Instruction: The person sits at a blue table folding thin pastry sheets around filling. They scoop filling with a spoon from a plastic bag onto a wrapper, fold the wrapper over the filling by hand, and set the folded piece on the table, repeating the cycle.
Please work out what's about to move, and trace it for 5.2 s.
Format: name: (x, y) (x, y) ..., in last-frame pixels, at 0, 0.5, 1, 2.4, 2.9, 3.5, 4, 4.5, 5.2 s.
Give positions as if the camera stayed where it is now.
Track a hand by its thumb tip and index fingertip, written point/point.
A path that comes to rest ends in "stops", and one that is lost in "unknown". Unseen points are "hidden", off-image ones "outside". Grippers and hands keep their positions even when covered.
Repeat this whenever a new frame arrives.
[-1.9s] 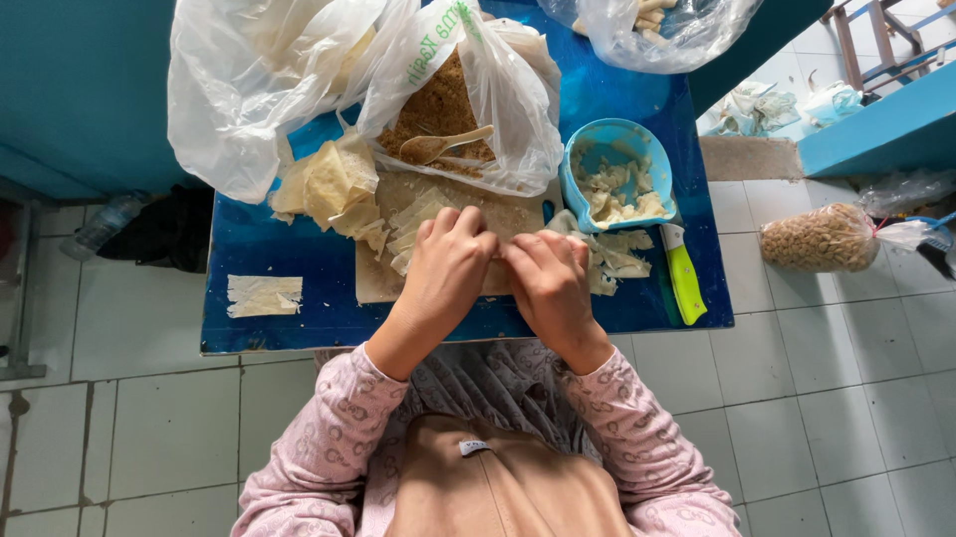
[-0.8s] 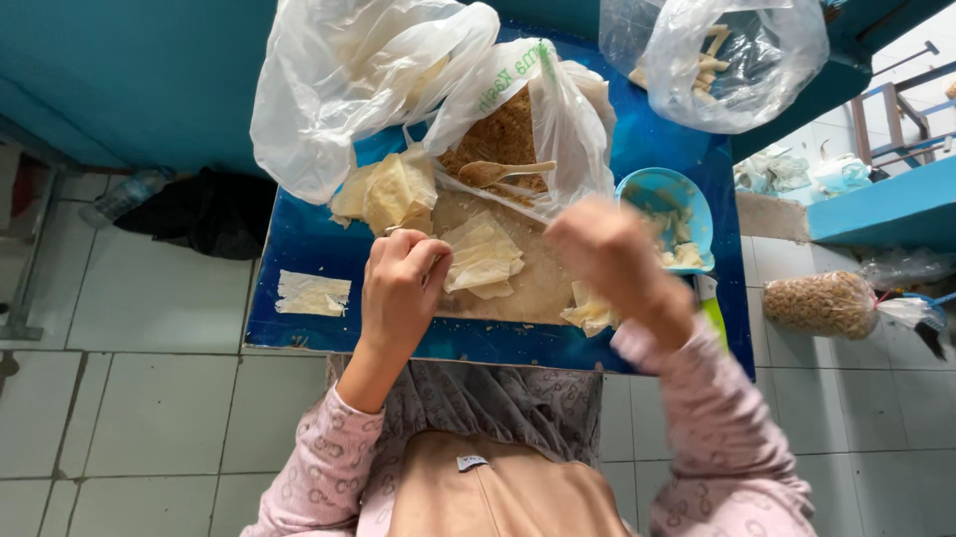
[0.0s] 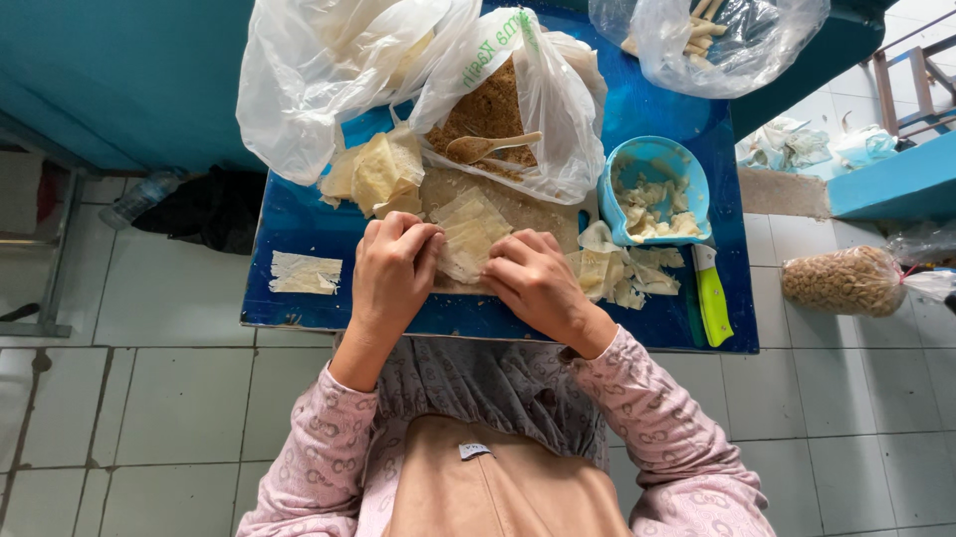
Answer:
small plastic spoon: (484, 146) (484, 146) (484, 146) (500, 124) (565, 266) (546, 243) (474, 140) stops
thin pastry wrapper: (469, 239) (475, 245) (531, 276) (537, 273) (528, 283) (529, 277) (535, 277) (524, 273) (527, 276)
left hand: (440, 239)/(436, 234) (440, 246)/(438, 237) (436, 245)/(435, 225) (514, 278)/(517, 268) (507, 279)/(503, 250) (510, 276)/(507, 242) (521, 282)/(521, 272) (520, 288)/(513, 278) (514, 295)/(518, 280)
right hand: (486, 282)/(486, 272) (521, 276)/(511, 256) (574, 285)/(565, 267) (544, 114)/(525, 109) (619, 270)/(599, 264) (565, 295)/(560, 275) (551, 272)/(561, 269) (533, 277)/(538, 260) (548, 290)/(542, 279)

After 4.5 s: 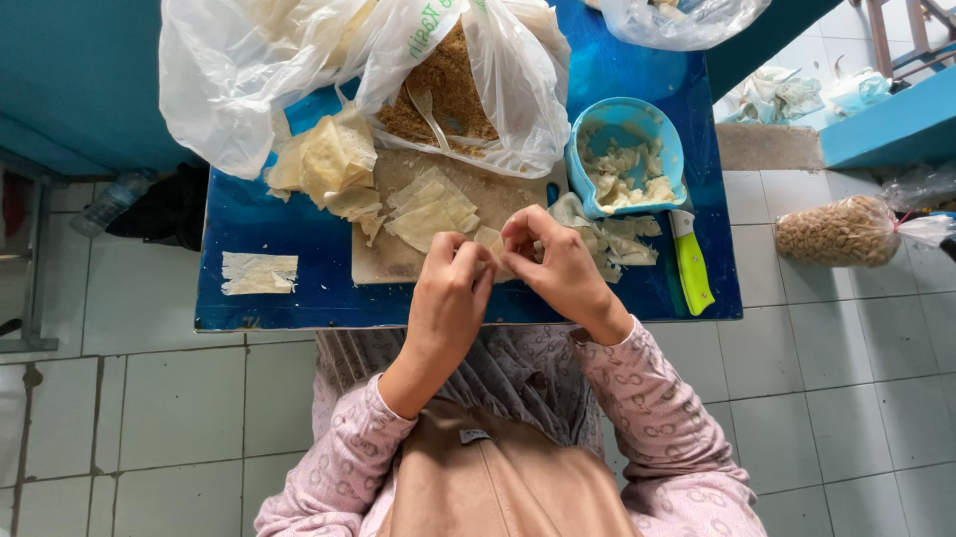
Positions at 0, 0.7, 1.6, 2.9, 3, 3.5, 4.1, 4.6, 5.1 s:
left hand: (491, 266)/(483, 257) (486, 274)/(489, 259) (488, 286)/(491, 263) (483, 263)/(479, 259) (484, 272)/(481, 261) (488, 265)/(477, 259) (488, 273)/(482, 265) (486, 270)/(483, 233) (476, 280)/(487, 250)
right hand: (505, 254)/(509, 236) (522, 267)/(514, 255) (513, 259)/(518, 247) (501, 262)/(501, 253) (501, 268)/(501, 253) (500, 265)/(504, 260) (502, 273)/(503, 261) (497, 269)/(487, 247) (511, 269)/(504, 244)

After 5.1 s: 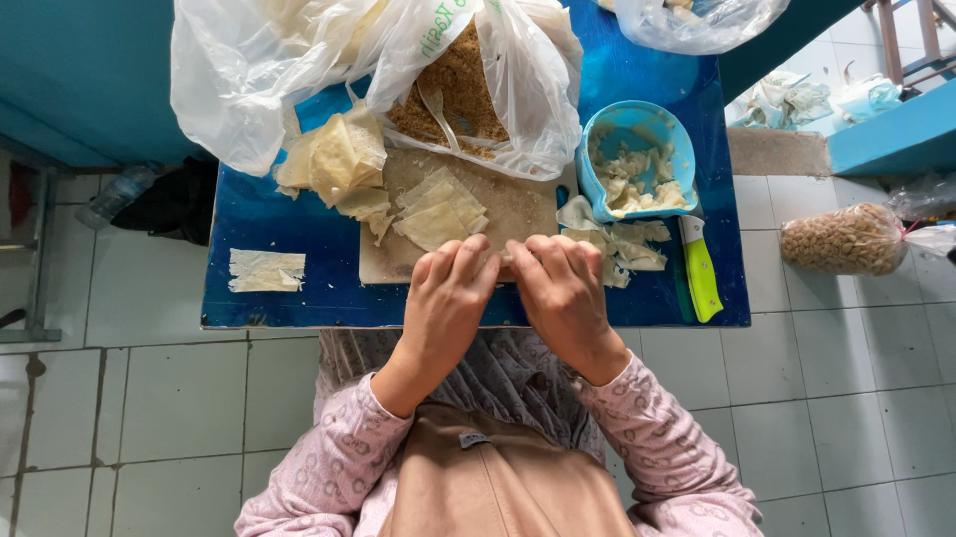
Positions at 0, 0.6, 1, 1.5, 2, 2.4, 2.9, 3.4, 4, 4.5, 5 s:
small plastic spoon: (438, 110) (438, 110) (438, 110) (438, 110) (439, 112) (466, 86) (457, 89) (521, 230) (500, 206) (464, 119) (464, 119)
thin pastry wrapper: (503, 261) (549, 217) hidden hidden hidden hidden hidden hidden hidden hidden hidden
thin pastry wrapper: hidden hidden hidden (451, 229) (497, 241) (500, 238) (491, 245) (483, 246) (487, 248) (485, 248) (478, 242)
left hand: (483, 281)/(494, 252) (409, 232)/(394, 196) (402, 238)/(404, 210) (412, 237)/(416, 207) (454, 248)/(443, 238) (482, 245)/(471, 243) (472, 247)/(466, 243) (456, 247)/(451, 233) (462, 253)/(455, 222) (475, 258)/(467, 244) (470, 258)/(461, 227)
right hand: (518, 272)/(512, 246) (562, 228)/(569, 221) outside (492, 267)/(484, 253) (452, 128)/(469, 120) (481, 74)/(484, 73) (495, 80)/(483, 79) (575, 239)/(561, 234) (531, 262)/(525, 245) (507, 249)/(518, 245) (490, 245)/(497, 230)

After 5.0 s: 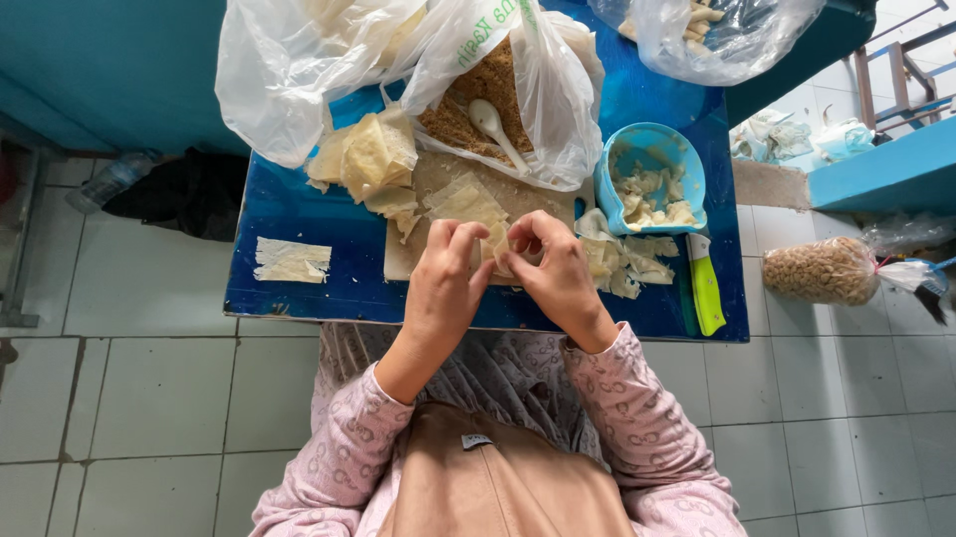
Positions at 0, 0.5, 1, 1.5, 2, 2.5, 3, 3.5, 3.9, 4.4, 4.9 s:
thin pastry wrapper: (497, 248) (500, 259) (500, 252) (501, 250) (500, 253) (503, 254) (502, 259) (500, 266) (504, 270) (505, 267) (633, 204)
left hand: (488, 263)/(483, 232) (486, 268)/(489, 258) (496, 256)/(485, 252) (491, 254)/(483, 252) (487, 266)/(481, 256) (493, 254)/(488, 248) (482, 281)/(490, 256) (479, 284)/(484, 250) (488, 287)/(497, 261) (477, 279)/(491, 240) (453, 218)/(430, 179)
right hand: (506, 252)/(514, 237) (518, 270)/(512, 256) (508, 254)/(513, 250) (505, 253)/(515, 251) (510, 264)/(507, 252) (513, 259)/(512, 253) (512, 278)/(512, 259) (508, 276)/(510, 268) (513, 278)/(510, 263) (511, 278)/(511, 251) (652, 200)/(654, 195)

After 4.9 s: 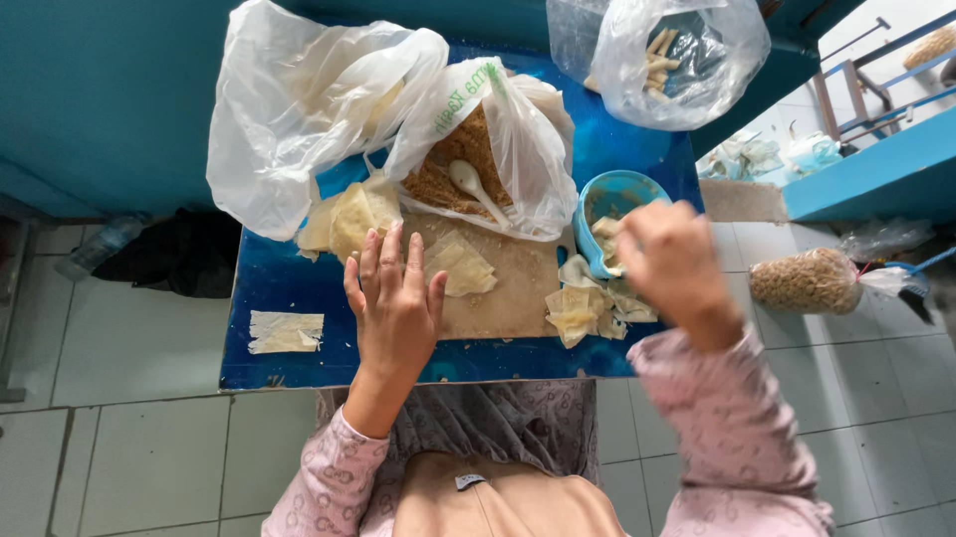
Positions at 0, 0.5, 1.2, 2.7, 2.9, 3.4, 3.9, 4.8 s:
small plastic spoon: (474, 186) (474, 186) (474, 186) (497, 186) (505, 186) (507, 295) (506, 284) (475, 191)
thin pastry wrapper: hidden (475, 280) (475, 280) (496, 302) (495, 302) (483, 311) (485, 307) (484, 302)
left hand: (440, 273)/(416, 237) (415, 283)/(425, 258) (433, 288)/(432, 262) (473, 293)/(462, 263) (466, 289)/(455, 259) (458, 292)/(440, 252) (455, 290)/(434, 244) (470, 297)/(457, 281)
right hand: (630, 241)/(632, 236) (517, 281)/(517, 276) (508, 230)/(515, 225) (526, 173)/(517, 176) (547, 183)/(537, 182) (548, 314)/(541, 304) (545, 312)/(539, 300) (509, 293)/(514, 286)

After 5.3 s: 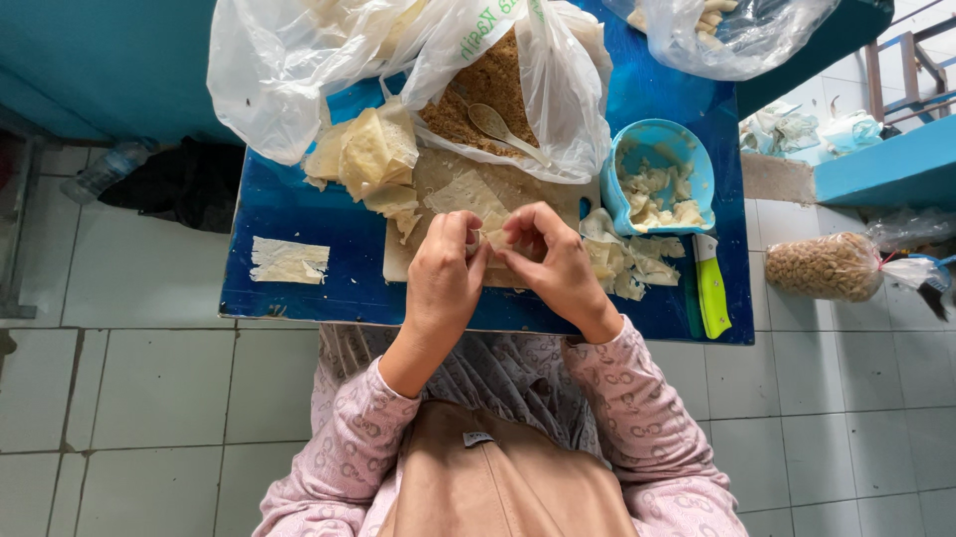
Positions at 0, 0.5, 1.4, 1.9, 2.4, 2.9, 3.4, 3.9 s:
left hand: (486, 244)/(475, 224) (482, 244)/(475, 223) (465, 261)/(467, 235) (468, 249)/(459, 249) (474, 250)/(463, 222) (485, 255)/(485, 239) (493, 256)/(485, 251) (494, 266)/(489, 254)
right hand: (499, 252)/(508, 230) (508, 258)/(511, 250) (520, 274)/(503, 247) (517, 277)/(500, 247) (508, 277)/(496, 247) (512, 271)/(508, 246) (510, 250)/(522, 244) (505, 261)/(506, 252)

